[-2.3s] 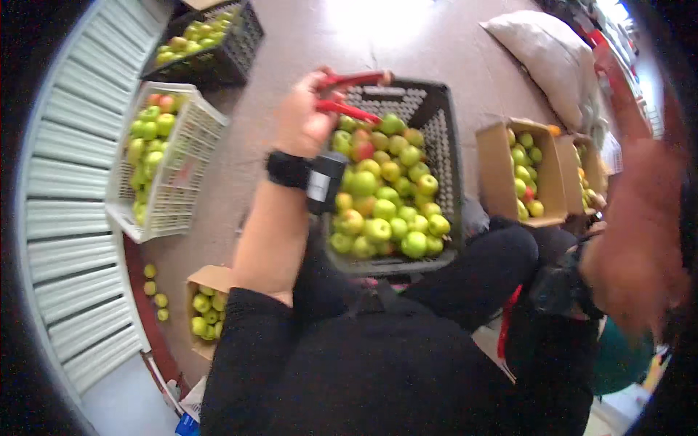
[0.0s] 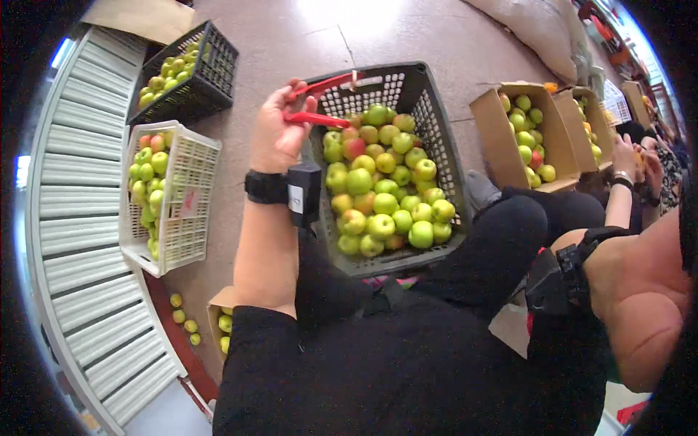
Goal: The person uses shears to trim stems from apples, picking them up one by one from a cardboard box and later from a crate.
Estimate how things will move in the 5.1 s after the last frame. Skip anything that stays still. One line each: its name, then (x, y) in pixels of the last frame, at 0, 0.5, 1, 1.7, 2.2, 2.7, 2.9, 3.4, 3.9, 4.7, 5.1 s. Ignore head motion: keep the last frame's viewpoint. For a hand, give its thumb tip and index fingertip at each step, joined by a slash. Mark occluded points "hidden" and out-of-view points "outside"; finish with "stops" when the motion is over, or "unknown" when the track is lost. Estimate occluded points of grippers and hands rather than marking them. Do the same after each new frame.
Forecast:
red-handled shears: (300, 104) (360, 104) (412, 87) (393, 138) (380, 128) (431, 80) (426, 82) (413, 86) (463, 32) (380, 77) (343, 103)
green apple: (359, 181) (359, 181) (359, 181) (359, 181) (359, 181) (359, 167) (359, 161) (359, 147) (362, 103) (309, 101) (287, 132)
left hand: (288, 84)/(294, 80) (365, 100)/(377, 76) (415, 112)/(423, 101) (405, 129)/(429, 126) (371, 106)/(389, 107) (356, 184)/(347, 166) (359, 188)/(351, 169) (369, 147)/(359, 140) (355, 99)/(356, 91) (304, 90)/(330, 81) (292, 113)/(338, 94)

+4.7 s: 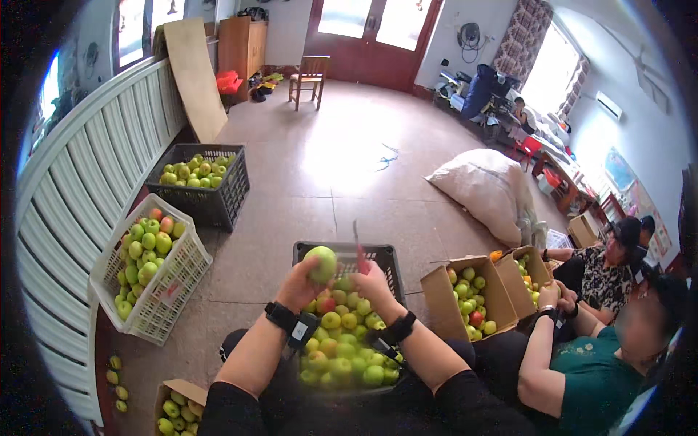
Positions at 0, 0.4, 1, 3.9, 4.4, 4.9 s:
red-handled shears: (361, 257) (336, 270) (313, 311) (319, 281) (324, 284) (317, 286)
left hand: (314, 254)/(328, 252) (314, 269)/(338, 265) (306, 266)/(330, 267) (307, 251)/(312, 252) stops
right hand: (347, 272)/(347, 265) (338, 286)/(331, 292) (326, 288)/(308, 297) unknown

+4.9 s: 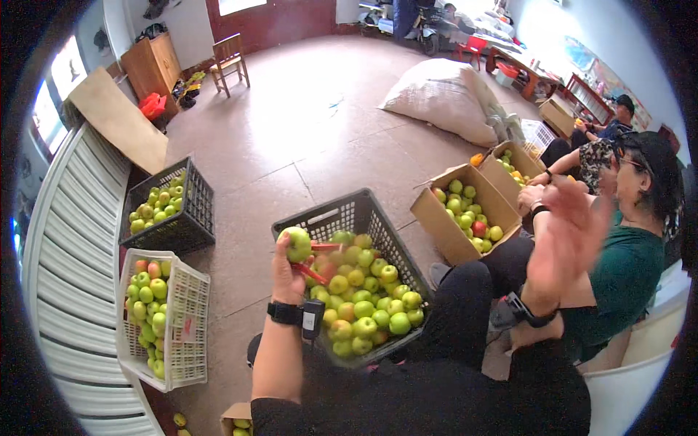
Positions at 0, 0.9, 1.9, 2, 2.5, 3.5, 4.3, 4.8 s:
red-handled shears: (310, 259) (368, 213) (377, 209) (377, 208) (367, 221) (482, 208) (393, 182) (344, 247)
green apple: (294, 243) (348, 239) (333, 231) (332, 231) (349, 240) hidden hidden hidden
left hand: (289, 230)/(296, 226) (354, 240)/(348, 222) (349, 236)/(323, 216) (349, 238)/(321, 215) (359, 253)/(339, 223) (325, 232)/(313, 222) (325, 225)/(325, 219) (332, 223)/(357, 234)
right hand: (573, 206)/(593, 189) (370, 230)/(374, 218) (373, 228)/(368, 220) (373, 228)/(368, 220) (358, 230)/(353, 236) (466, 212)/(478, 215) (393, 203)/(392, 204) (355, 258)/(340, 246)

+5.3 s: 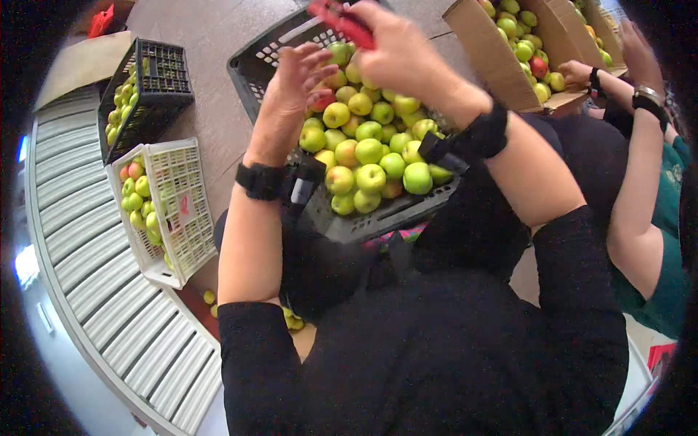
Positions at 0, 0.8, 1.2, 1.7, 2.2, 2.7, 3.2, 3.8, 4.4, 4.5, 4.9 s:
red-handled shears: (336, 17) outside outside (322, 1) (320, 53) (315, 69) (319, 63) (321, 66) (323, 73) (323, 72) (342, 27)
green apple with red blush: (340, 180) (340, 180) (334, 172) (336, 116) (244, 74) (236, 74) (251, 67) (261, 75) (267, 81) (267, 80) (266, 75)
left hand: (294, 49)/(324, 48) (327, 173)/(322, 161) (338, 184)/(331, 164) (331, 124)/(322, 109) (219, 83)/(267, 70) (217, 85)/(251, 70) (227, 78)/(252, 66) (233, 76)/(267, 69) (239, 73)/(275, 81) (239, 73)/(275, 80) (242, 73)/(284, 72)
right hand: (351, 49)/(347, 22) (380, 19)/(383, 14) (351, 33)/(356, 19) (352, 34)/(365, 12) (361, 70)/(365, 44) (363, 75)/(360, 55) (365, 65)/(360, 45) (372, 61)/(356, 39) (370, 69)/(364, 52) (370, 69)/(365, 53) (363, 53)/(365, 36)

